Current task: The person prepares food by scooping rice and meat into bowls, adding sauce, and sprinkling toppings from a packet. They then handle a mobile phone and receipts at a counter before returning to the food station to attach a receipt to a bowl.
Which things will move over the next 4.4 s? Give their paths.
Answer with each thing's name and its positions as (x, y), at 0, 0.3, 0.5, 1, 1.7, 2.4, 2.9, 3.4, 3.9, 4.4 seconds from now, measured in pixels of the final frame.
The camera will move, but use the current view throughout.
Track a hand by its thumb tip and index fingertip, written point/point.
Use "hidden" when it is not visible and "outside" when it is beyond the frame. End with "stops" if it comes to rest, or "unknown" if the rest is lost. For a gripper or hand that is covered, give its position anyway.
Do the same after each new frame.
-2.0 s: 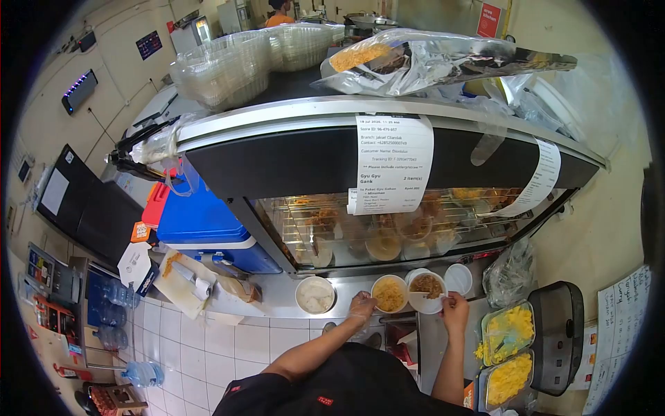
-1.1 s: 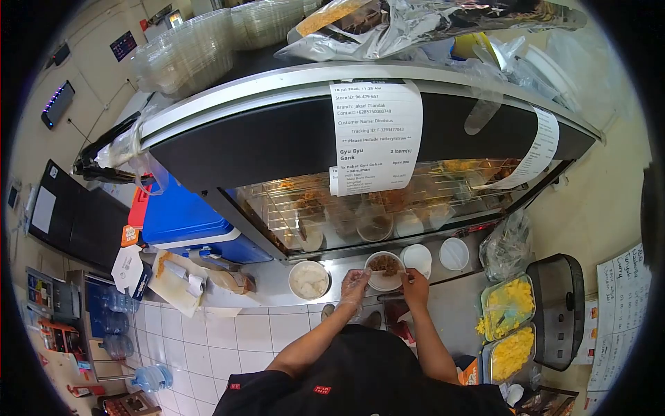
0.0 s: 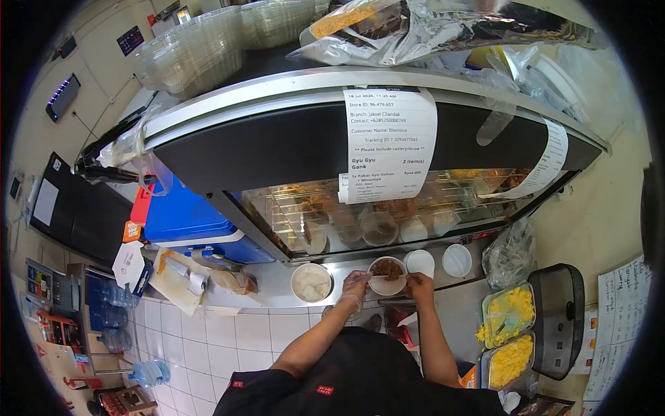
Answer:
paper bowl of yellow seasoned rice: (387, 278) (387, 278) (387, 277) (389, 277) (447, 320) (459, 323) stops
round divided plastic insert tray: (388, 276) (388, 276) (388, 275) (389, 276) (449, 320) (462, 322) stops
left hand: (371, 273)/(367, 274) (371, 274)/(368, 275) (371, 274)/(368, 274) (372, 277)/(372, 275) (434, 313)/(434, 310) (434, 311)/(432, 308) (366, 311)/(363, 311) (370, 305)/(369, 304) (351, 310)/(351, 308) (339, 319)/(339, 318)
right hand: (408, 276)/(407, 276) (408, 276)/(407, 277) (408, 276)/(407, 277) (410, 276)/(411, 277) (468, 334)/(469, 332) (520, 267)/(518, 267) (500, 261)/(506, 252) (502, 270)/(505, 268) (517, 266)/(527, 266) (528, 279)/(529, 281)

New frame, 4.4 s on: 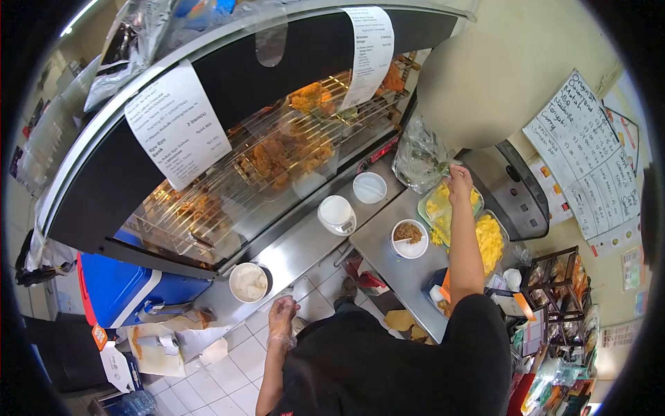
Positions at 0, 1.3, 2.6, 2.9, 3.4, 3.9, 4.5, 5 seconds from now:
foil packet of crispy topping: (130, 47) (148, 28) (401, 405) (445, 279) (449, 245) (455, 239) (453, 235) (448, 233)
small sachet of green seasoning: (443, 168) hidden (409, 245) stops
left hand: (291, 301)/(291, 299) (250, 319)/(252, 315) (276, 318)/(279, 309) (381, 311)/(388, 297) (456, 268)/(444, 246) (470, 247)/(469, 254) (462, 238)/(469, 240) (461, 237)/(468, 239)
right hand: (450, 168)/(453, 169) outside (589, 193)/(584, 106) (446, 255)/(461, 233) (441, 235)/(440, 213) (436, 235)/(432, 218) (432, 232)/(429, 220) (427, 232)/(426, 223)

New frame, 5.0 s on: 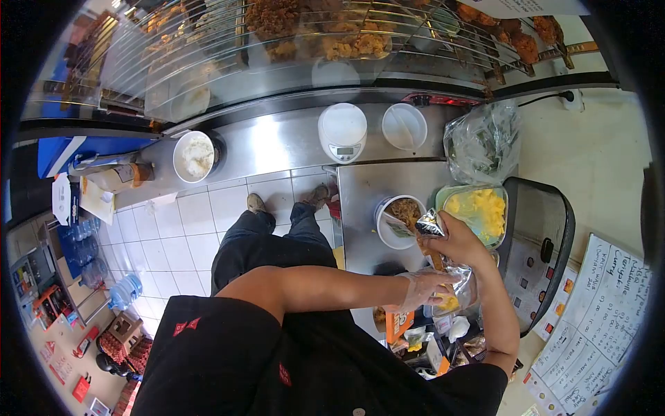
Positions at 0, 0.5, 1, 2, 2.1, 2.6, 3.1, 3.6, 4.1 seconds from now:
foil packet of crispy topping: (447, 262) (443, 263) (446, 267) (444, 271) (446, 272) (516, 312) hidden hidden hidden
left hand: (455, 277)/(458, 281) (454, 278)/(453, 283) (454, 283)/(456, 288) (449, 290)/(441, 297) (448, 290)/(440, 296) (415, 299)/(434, 276) (148, 258)/(176, 227) (121, 242)/(133, 224) (126, 224)/(140, 205)
right hand: (427, 243)/(435, 227) (425, 244)/(430, 226) (433, 249)/(437, 229) (430, 251)/(434, 230) (433, 252)/(437, 230) (528, 329)/(558, 300) unknown

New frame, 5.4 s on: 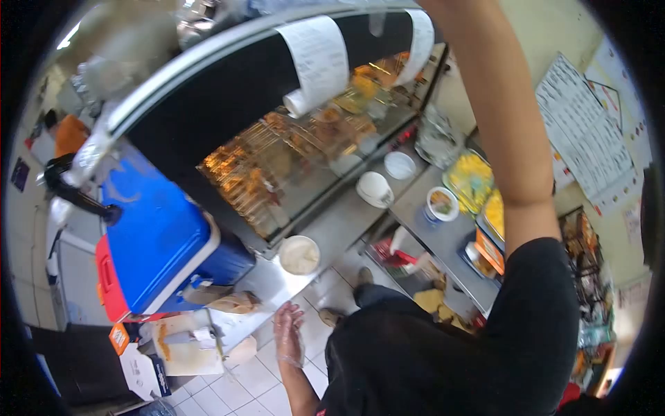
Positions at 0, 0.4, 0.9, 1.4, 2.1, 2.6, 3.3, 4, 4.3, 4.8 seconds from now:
paper bowl of yellow seasoned rice: (439, 207) (439, 207) (451, 208) (461, 202) stops
round divided plastic insert tray: (443, 204) (443, 204) (451, 207) (462, 201) stops
round divided plastic insert tray: (400, 165) (400, 165) (400, 165) (398, 163) (376, 187) stops
small sachet of green seasoning: (442, 208) (442, 208) (451, 212) (461, 206) stops
steel pan of cooked beef: hidden hidden hidden hidden hidden hidden hidden (391, 111) (389, 110) (420, 147)
teal measuring scoop: hidden hidden hidden hidden hidden hidden hidden hidden (394, 104) (431, 151)
left hand: (289, 313)/(288, 304) (298, 293)/(296, 291) (305, 274)/(303, 279) (328, 299)/(324, 304) (361, 365)/(360, 369) (341, 348)/(337, 351) (323, 346)/(321, 347) (322, 345)/(321, 347) (319, 338)/(317, 340) (322, 315)/(317, 314)

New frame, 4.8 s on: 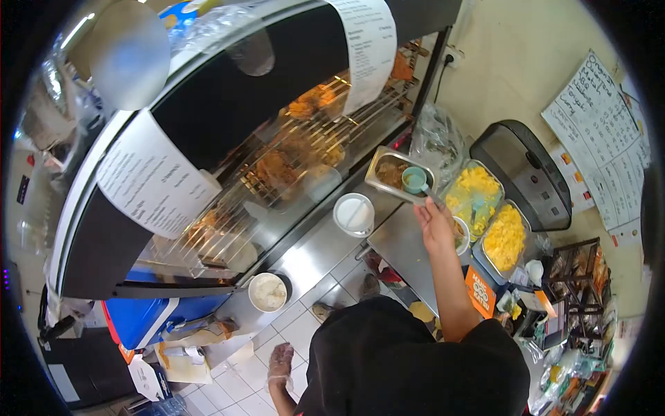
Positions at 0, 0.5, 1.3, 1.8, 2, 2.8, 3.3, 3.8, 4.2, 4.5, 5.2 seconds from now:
steel pan of cooked beef: (401, 176) (395, 239) stops
teal measuring scoop: (415, 180) (404, 237) (403, 238) (381, 247) (379, 246) (379, 248) (381, 247) (387, 247) (391, 245) (401, 238) (381, 200)
left hand: (290, 348)/(288, 345) (348, 269)/(343, 260) (373, 261)/(370, 258) (371, 261)/(367, 258) (372, 262)/(367, 259) (371, 264)/(367, 260) (378, 266)/(371, 251) (381, 268)/(376, 246) stops
right hand: (428, 200)/(430, 196) (421, 252)/(421, 249) (416, 252)/(416, 249) (400, 255)/(399, 253) (395, 253)/(395, 252) (394, 256)/(395, 255) (396, 257)/(396, 255) (410, 244)/(410, 246) (422, 246)/(422, 247) (434, 239)/(435, 239) (414, 194)/(414, 194)

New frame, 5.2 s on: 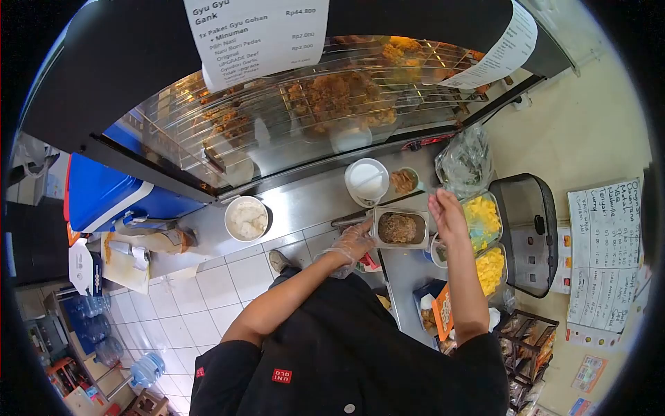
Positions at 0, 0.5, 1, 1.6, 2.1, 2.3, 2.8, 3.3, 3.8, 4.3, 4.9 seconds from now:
round divided plastic insert tray: (367, 180) (367, 180) (367, 180) (367, 180) (367, 180) (367, 180) (367, 180) (367, 180) (367, 180) (366, 179) (305, 203)
steel pan of cooked beef: (400, 228) (397, 229) (397, 228) (401, 229) (400, 230) (397, 231) (429, 182) (438, 118) hidden hidden hidden
teal measuring scoop: (405, 181) (363, 170) (384, 163) (407, 225) (408, 232) (407, 235) (441, 190) (444, 119) hidden hidden hidden
paper bowl of white rice: (246, 218) (246, 218) (246, 218) (246, 218) (246, 218) (246, 218) (246, 218) (246, 218) (246, 218) (247, 218) (275, 214)
left hand: (374, 242)/(373, 218) (374, 242)/(372, 217) (374, 243)/(376, 218) (374, 243)/(373, 220) (371, 241)/(373, 219) (370, 235)/(372, 217) (383, 204)/(382, 186) (268, 258)/(269, 245) (231, 275)/(232, 267) (244, 240)/(235, 235) (260, 224)/(258, 222)
right hand: (439, 192)/(438, 192) (384, 182)/(384, 180) (402, 187)/(403, 185) (432, 234)/(434, 229) (428, 239)/(431, 233) (423, 247)/(426, 242) (453, 205)/(456, 201) (453, 129)/(454, 130) (425, 133)/(423, 127) (387, 181)/(387, 179) (330, 200)/(330, 197)

